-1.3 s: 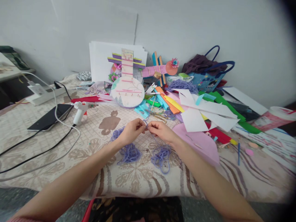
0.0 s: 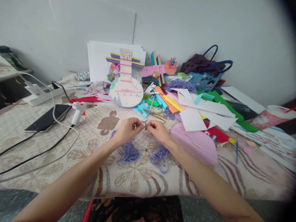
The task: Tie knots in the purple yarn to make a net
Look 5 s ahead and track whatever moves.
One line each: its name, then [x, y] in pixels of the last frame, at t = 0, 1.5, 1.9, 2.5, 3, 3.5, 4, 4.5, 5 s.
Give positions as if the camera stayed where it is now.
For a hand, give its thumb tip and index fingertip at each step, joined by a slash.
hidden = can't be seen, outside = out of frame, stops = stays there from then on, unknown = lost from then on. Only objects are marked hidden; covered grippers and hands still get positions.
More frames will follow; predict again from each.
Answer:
purple yarn bundle: [114, 134] [140, 139] [142, 162] stops
purple yarn bundle: [129, 153] [129, 153] [130, 155] [113, 142] stops
left hand: [143, 127]/[143, 129] [134, 134]/[135, 130] [133, 149]/[134, 138] [138, 126]/[138, 125] [141, 127]/[141, 129] [141, 128]/[141, 129] [142, 129]/[141, 130] [141, 128]/[141, 129] [141, 126]/[140, 128]
right hand: [147, 128]/[148, 130] [145, 125]/[147, 128] [145, 125]/[147, 128] [144, 126]/[145, 130] [145, 128]/[144, 131] [145, 129]/[144, 132] [145, 129]/[144, 132] [148, 128]/[145, 128] [143, 136]/[140, 134]

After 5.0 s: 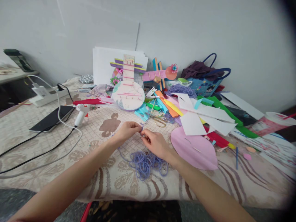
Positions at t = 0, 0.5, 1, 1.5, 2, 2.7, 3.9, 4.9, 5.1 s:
purple yarn bundle: [142, 165] [142, 165] [142, 165] [142, 165] [163, 158] stops
purple yarn bundle: [117, 143] [117, 143] [117, 143] [117, 143] [117, 143] [117, 143] [117, 143] [124, 136] [129, 140]
purple yarn bundle: [160, 163] [160, 159] [159, 128] [128, 156] stops
left hand: [143, 129]/[141, 131] [143, 126]/[140, 128] [143, 125]/[139, 127] [141, 124]/[139, 126] [144, 126]/[141, 128] [145, 131]/[144, 132] [143, 132]/[143, 133] [120, 140]/[124, 136] unknown
right hand: [144, 138]/[141, 137] [155, 153]/[153, 144] [163, 130]/[163, 130] [146, 171]/[142, 160] [165, 137]/[160, 133] [146, 132]/[144, 133] [147, 131]/[148, 134] stops

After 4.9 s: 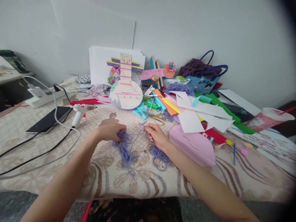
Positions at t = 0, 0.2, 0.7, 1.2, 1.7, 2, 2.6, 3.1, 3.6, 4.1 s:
purple yarn bundle: [121, 136] [126, 139] [143, 148] [141, 162] stops
purple yarn bundle: [126, 157] [126, 157] [126, 157] [128, 151] [129, 137] [119, 126] stops

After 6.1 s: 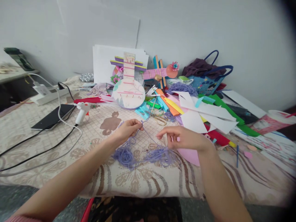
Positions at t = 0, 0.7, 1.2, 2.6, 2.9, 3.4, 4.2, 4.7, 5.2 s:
purple yarn bundle: [124, 156] [124, 156] [124, 156] [124, 156] [124, 156] [124, 156] [124, 156] [124, 158] [117, 140]
purple yarn bundle: [121, 125] [121, 125] [121, 125] [121, 125] [121, 125] [121, 125] [129, 119] [146, 163] [146, 163]
left hand: [144, 125]/[141, 126] [147, 129]/[144, 131] [145, 127]/[143, 129] [143, 129]/[143, 130] [141, 128]/[140, 129] [144, 132]/[147, 132] [127, 118]/[127, 115] [128, 151]/[131, 141] [119, 134]/[123, 131]
right hand: [165, 145]/[158, 139] [147, 132]/[145, 132] [145, 128]/[146, 133] [146, 131]/[145, 133] [147, 129]/[146, 131] [146, 126]/[150, 130] stops

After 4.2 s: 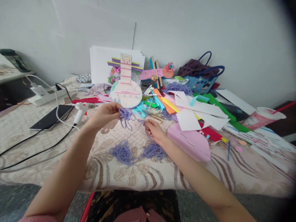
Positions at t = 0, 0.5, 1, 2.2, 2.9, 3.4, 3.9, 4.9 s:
purple yarn bundle: [122, 153] [122, 154] [115, 137] [120, 142] stops
purple yarn bundle: [154, 152] [154, 152] [154, 152] [154, 152] [154, 152] [154, 152] [154, 152] [158, 131]
purple yarn bundle: [126, 117] [142, 156] stops
left hand: [124, 116]/[124, 114] [125, 148]/[129, 138] [117, 132]/[120, 129] [140, 126]/[139, 128] [140, 127]/[139, 129] [140, 128]/[139, 129] [139, 125]/[138, 127] [140, 124]/[137, 126]
right hand: [144, 123]/[146, 125] [143, 124]/[144, 126] [143, 123]/[145, 126] [143, 127]/[142, 129] [143, 129]/[141, 130] [143, 129]/[141, 130] [142, 131]/[140, 133] [161, 130]/[160, 131]

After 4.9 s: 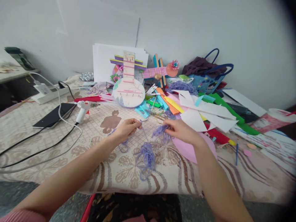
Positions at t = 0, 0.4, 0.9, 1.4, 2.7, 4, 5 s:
purple yarn bundle: [162, 132] [149, 135] [129, 154] stops
left hand: [142, 124]/[140, 126] [143, 124]/[140, 126] [142, 123]/[139, 125] [142, 123]/[139, 125] [146, 126]/[143, 128] [144, 127]/[142, 128] [145, 131]/[145, 133]
right hand: [165, 131]/[164, 132] [152, 131]/[151, 126] [157, 139]/[152, 138] [155, 131]/[153, 130] [149, 130]/[146, 129] [144, 129]/[145, 132] [145, 126]/[148, 128]

